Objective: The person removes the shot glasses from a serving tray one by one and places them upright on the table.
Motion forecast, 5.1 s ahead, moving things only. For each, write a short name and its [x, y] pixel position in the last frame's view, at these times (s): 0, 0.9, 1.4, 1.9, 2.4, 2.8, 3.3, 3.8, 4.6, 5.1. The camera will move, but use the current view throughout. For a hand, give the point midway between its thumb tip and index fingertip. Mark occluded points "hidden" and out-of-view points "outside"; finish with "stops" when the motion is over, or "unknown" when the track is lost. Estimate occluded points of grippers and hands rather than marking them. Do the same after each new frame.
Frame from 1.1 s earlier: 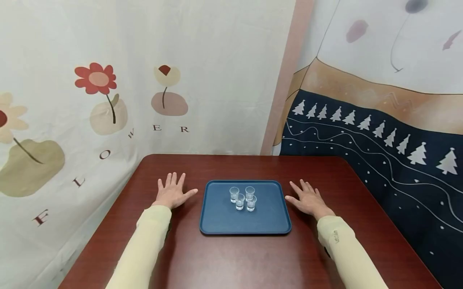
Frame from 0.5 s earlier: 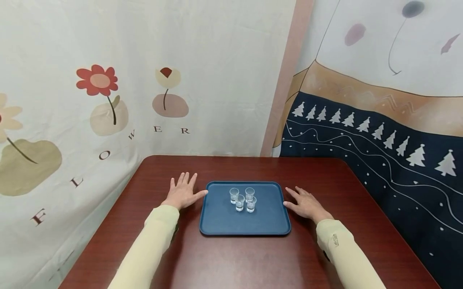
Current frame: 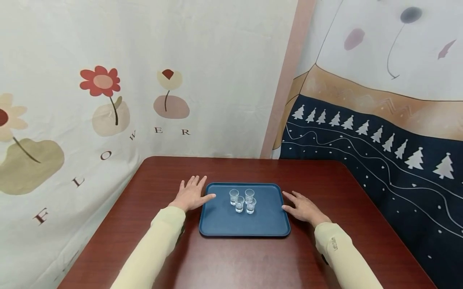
clear shot glass: [234, 197] [234, 197] [234, 197] [234, 197] [232, 195] [219, 184] [189, 178] [189, 182] stops
left hand: [203, 186] [219, 190] [223, 194] [227, 197] [227, 196] [212, 185] [183, 177] [182, 182] [176, 173] [192, 167]

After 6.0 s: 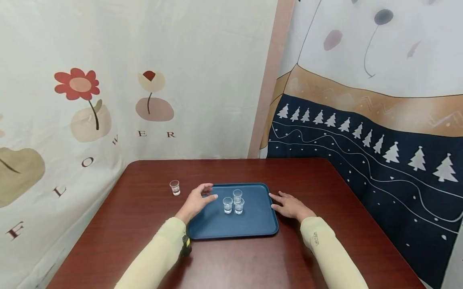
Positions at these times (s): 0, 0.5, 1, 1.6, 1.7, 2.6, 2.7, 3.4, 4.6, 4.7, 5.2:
clear shot glass: [228, 205] [228, 205] [228, 205] [225, 204] [223, 202] [184, 190] [179, 192] [173, 196] stops
left hand: [208, 191] [217, 201] [222, 205] [219, 205] [217, 203] [176, 189] [171, 190] [164, 195] [170, 179] [173, 178] [194, 181]

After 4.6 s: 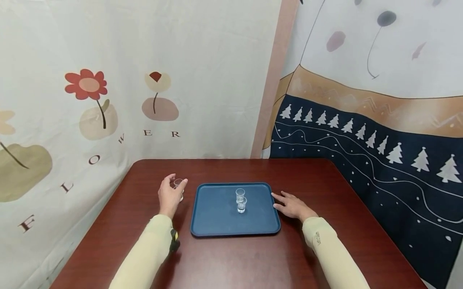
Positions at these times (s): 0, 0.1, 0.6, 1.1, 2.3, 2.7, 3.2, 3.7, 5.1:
clear shot glass: [240, 193] [240, 193] [240, 193] [240, 193] [242, 193] [241, 193] [235, 192] [223, 186] [181, 177]
left hand: [174, 178] [177, 177] [197, 179] [215, 187] [234, 193] [235, 194] [229, 192] [217, 185] [175, 178]

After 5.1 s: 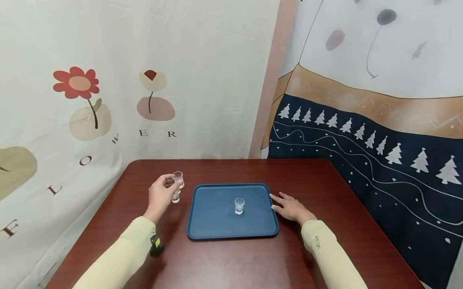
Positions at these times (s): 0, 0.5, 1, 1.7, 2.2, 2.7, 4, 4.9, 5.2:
clear shot glass: [178, 179] [169, 190] [168, 200] stops
left hand: [171, 180] [161, 190] [160, 200] [162, 203] [158, 198] [162, 182] [219, 198] [232, 205] [234, 206]

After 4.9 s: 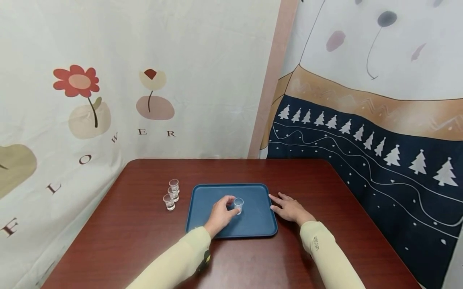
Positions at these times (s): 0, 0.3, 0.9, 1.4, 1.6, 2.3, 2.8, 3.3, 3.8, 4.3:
clear shot glass: [238, 206] [239, 206] [237, 205] [225, 197] [219, 195] [196, 196] [181, 203] [172, 209] [166, 213] [165, 213]
left hand: [232, 205] [234, 206] [232, 204] [219, 197] [213, 194] [190, 195] [174, 201] [164, 208] [157, 211] [157, 211]

